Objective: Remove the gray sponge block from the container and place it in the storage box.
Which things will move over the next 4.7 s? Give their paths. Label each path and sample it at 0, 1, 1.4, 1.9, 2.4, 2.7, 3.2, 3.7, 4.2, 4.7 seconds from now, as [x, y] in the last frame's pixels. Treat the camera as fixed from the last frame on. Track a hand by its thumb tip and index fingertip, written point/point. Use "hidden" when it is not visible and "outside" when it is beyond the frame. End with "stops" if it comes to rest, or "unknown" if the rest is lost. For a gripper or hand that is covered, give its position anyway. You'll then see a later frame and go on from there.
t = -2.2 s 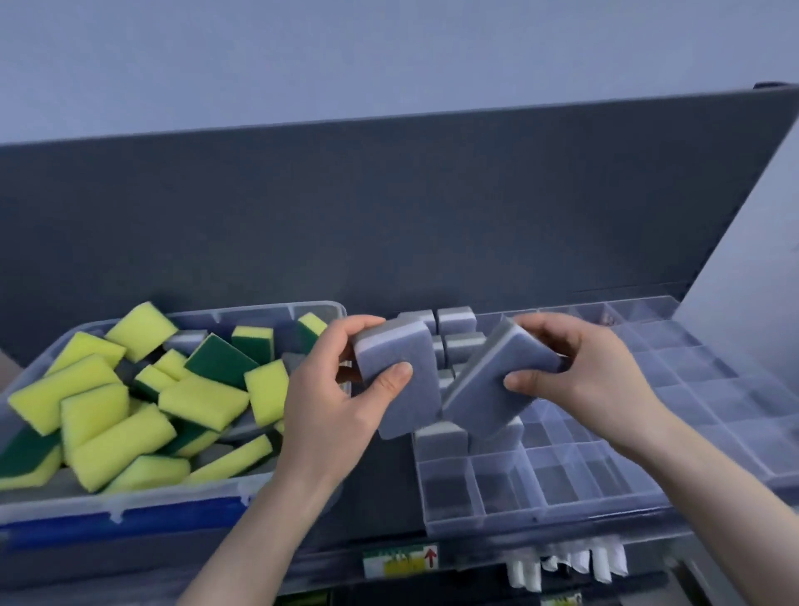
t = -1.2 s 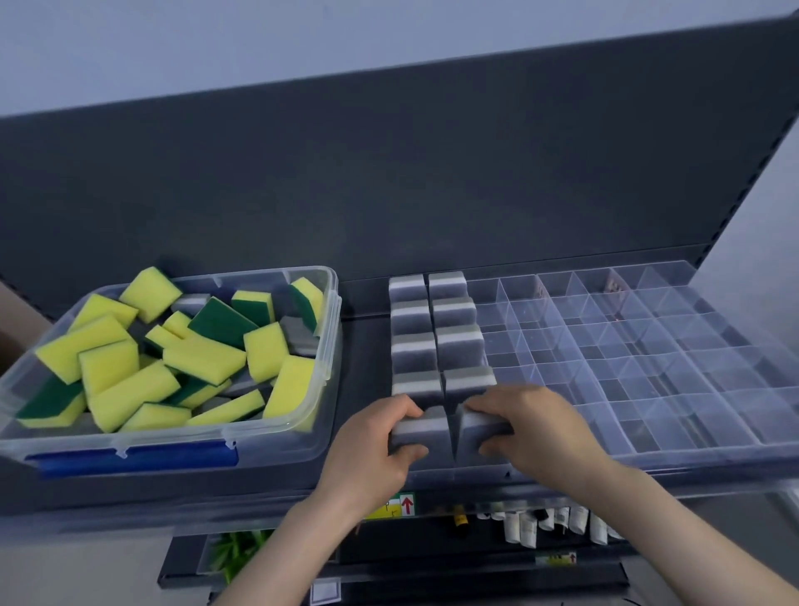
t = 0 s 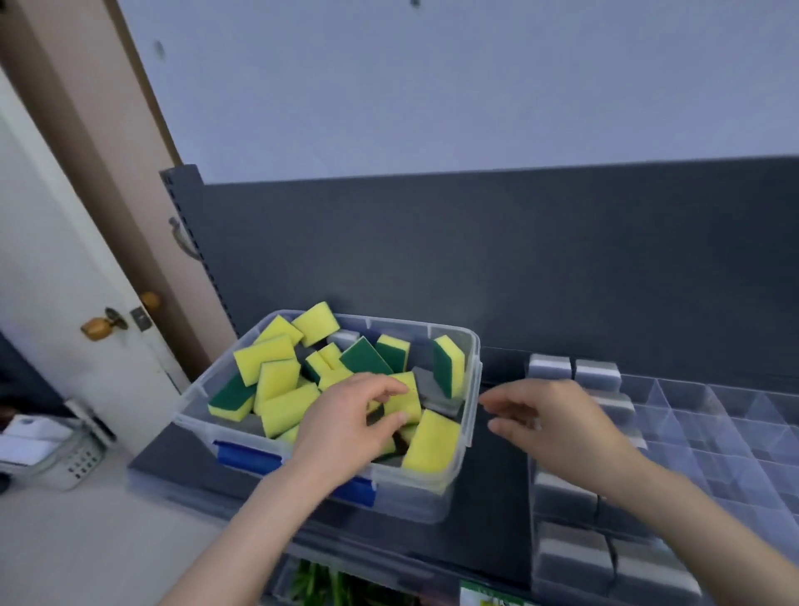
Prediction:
gray sponge block: hidden hidden [349, 384] [354, 369] [360, 353] [340, 346] [385, 327] [395, 335] [390, 341] [406, 327]
gray sponge block: [345, 339] [345, 339] [345, 339] [345, 339] [345, 339] [345, 339] [345, 339] [360, 354] [357, 356] [374, 311]
yellow and green sponge: hidden [354, 405] [326, 419] [335, 402] stops
yellow and green sponge: [402, 396] [393, 396] [378, 428] [414, 421] stops
left hand: [405, 414]/[411, 390] [352, 399]/[367, 364] [329, 402]/[340, 396] [341, 344]/[348, 335] [345, 345]/[348, 315] [345, 347]/[349, 314] [341, 316]/[356, 308] [348, 336]/[361, 336] [351, 350]/[361, 333] [367, 308]/[372, 289]
right hand: [489, 420]/[474, 397] [388, 419]/[403, 362] [375, 413]/[379, 412] [411, 375]/[410, 379] [389, 332]/[386, 335] [364, 318]/[361, 313] [400, 331]/[412, 312] [407, 341]/[423, 316] [408, 348]/[418, 325] [429, 332]/[443, 313]

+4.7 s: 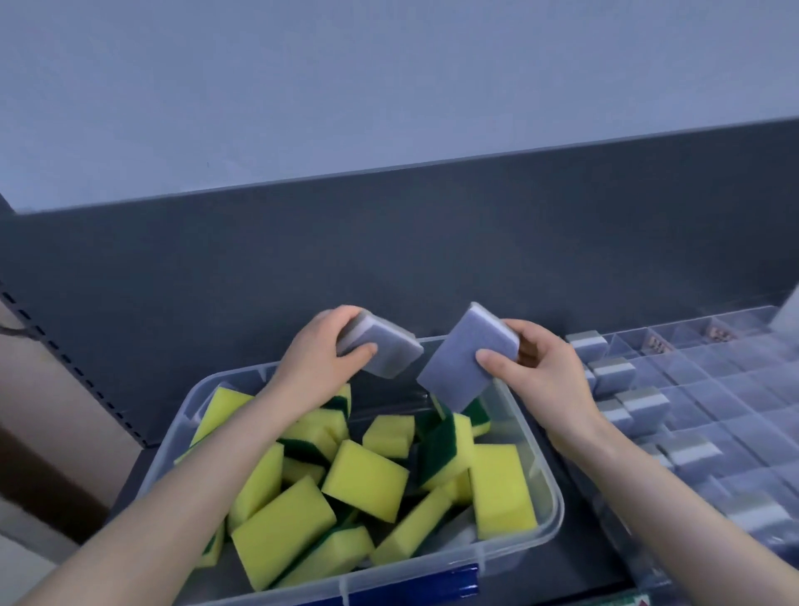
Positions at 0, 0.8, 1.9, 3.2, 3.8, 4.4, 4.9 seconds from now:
gray sponge block: [467, 357] [707, 288] [685, 323] [660, 333] stops
gray sponge block: [381, 345] [607, 288] [641, 326] [636, 336] [631, 338] stops
yellow and green sponge: [446, 450] hidden hidden hidden hidden [421, 419] [389, 411]
yellow and green sponge: [502, 490] [502, 490] [502, 490] [502, 490] [502, 490] [502, 490] [506, 507]
left hand: [372, 343]/[368, 317] [598, 289]/[590, 257] [630, 329]/[627, 309] [635, 345]/[619, 316] [521, 350]/[506, 328] [439, 439]/[428, 388] [391, 471]/[385, 464]
right hand: [480, 354]/[486, 328] [712, 280]/[712, 264] [695, 323]/[680, 301] [674, 330]/[643, 307] [590, 331]/[560, 307] [464, 397]/[437, 382] [468, 521]/[440, 470]

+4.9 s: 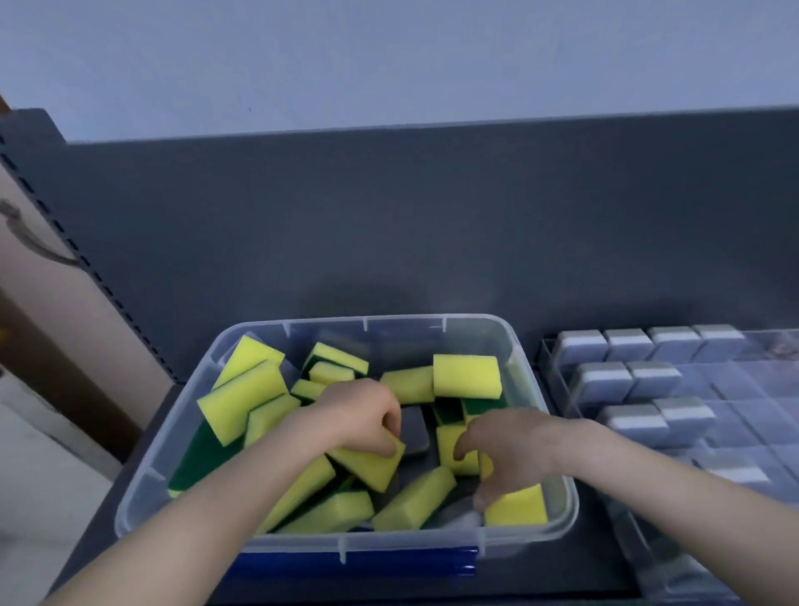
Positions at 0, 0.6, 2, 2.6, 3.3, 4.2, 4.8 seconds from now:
gray sponge block: [413, 430] [418, 430] [445, 387] [402, 370] [447, 339] [718, 324] [748, 356]
gray sponge block: [457, 515] [457, 515] [531, 315] [479, 332] [568, 346] outside [792, 362]
yellow and green sponge: [371, 460] [384, 476] hidden hidden hidden hidden hidden
left hand: [401, 442]/[396, 434] [410, 447]/[400, 425] [428, 386]/[441, 355] [414, 380]/[387, 336] [451, 331]/[428, 312] [705, 325]/[699, 280] [740, 359]/[737, 331]
right hand: [473, 504]/[452, 449] [476, 355]/[446, 325] [539, 319]/[545, 313] [483, 338]/[490, 329] [575, 351]/[582, 337] outside outside

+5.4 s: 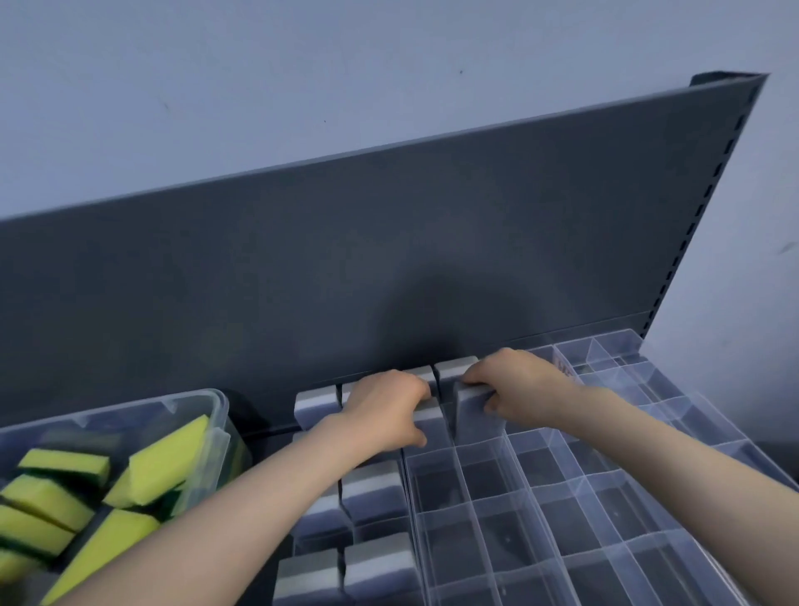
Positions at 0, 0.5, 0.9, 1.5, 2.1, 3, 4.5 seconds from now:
left hand: [429, 432]/[422, 400] [421, 432]/[417, 420] [427, 430]/[422, 387] [269, 444]/[271, 415] outside outside/[55, 565] outside
right hand: [496, 398]/[482, 399] [487, 417]/[466, 410] [479, 411]/[462, 380] [380, 402]/[365, 376] [112, 496]/[105, 463] outside [3, 510]/[29, 452]

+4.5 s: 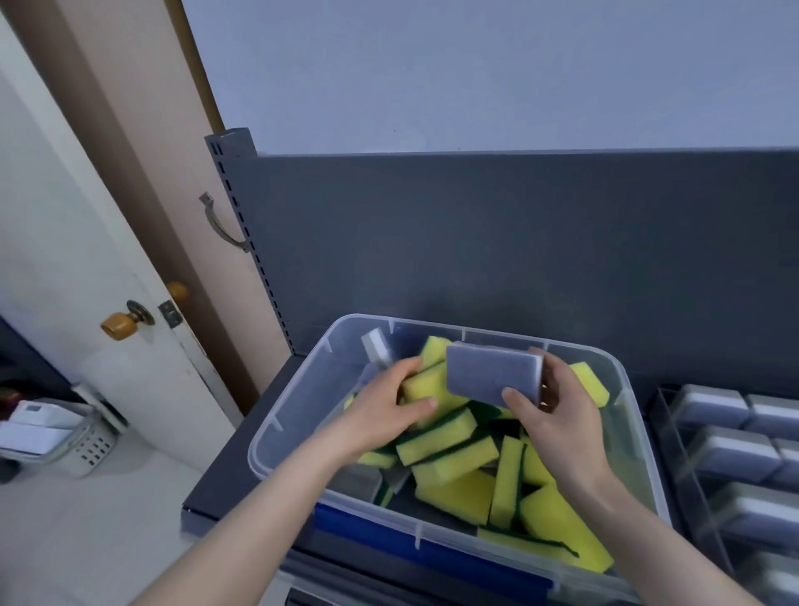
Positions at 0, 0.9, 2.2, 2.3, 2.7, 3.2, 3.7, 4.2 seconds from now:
gray sponge block: [493, 375] [490, 380] [540, 368] [568, 372] [733, 400] outside outside outside
gray sponge block: hidden [360, 457] [430, 367] [453, 364] [604, 370] outside outside outside
left hand: [433, 400]/[427, 355] [338, 467]/[358, 433] [426, 362]/[424, 308] [448, 358]/[450, 310] [584, 364]/[602, 311] outside outside outside
right hand: [508, 390]/[528, 350] [505, 399]/[524, 354] [560, 388]/[579, 341] [588, 389]/[610, 343] [756, 418]/[779, 368] outside outside outside

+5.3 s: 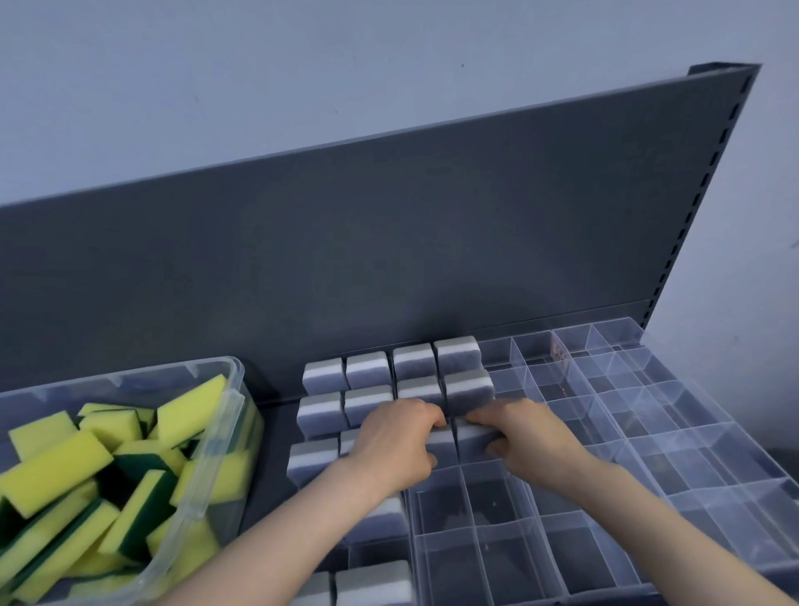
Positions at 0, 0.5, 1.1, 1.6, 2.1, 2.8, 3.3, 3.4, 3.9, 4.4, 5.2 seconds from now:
gray sponge block: [476, 436] [420, 448] stops
gray sponge block: [438, 445] [365, 460] stops
gray sponge block: outside outside outside outside outside outside outside outside [20, 429] [20, 435] [80, 454]
left hand: [434, 447]/[446, 412] [365, 422]/[371, 391] [39, 489]/[54, 454] outside outside outside outside outside outside outside outside
right hand: [497, 444]/[467, 428] [416, 416]/[400, 382] [163, 470]/[151, 446] outside [38, 547]/outside outside outside outside [14, 428]/[38, 392] [13, 439]/[34, 398] [70, 473]/[91, 414]

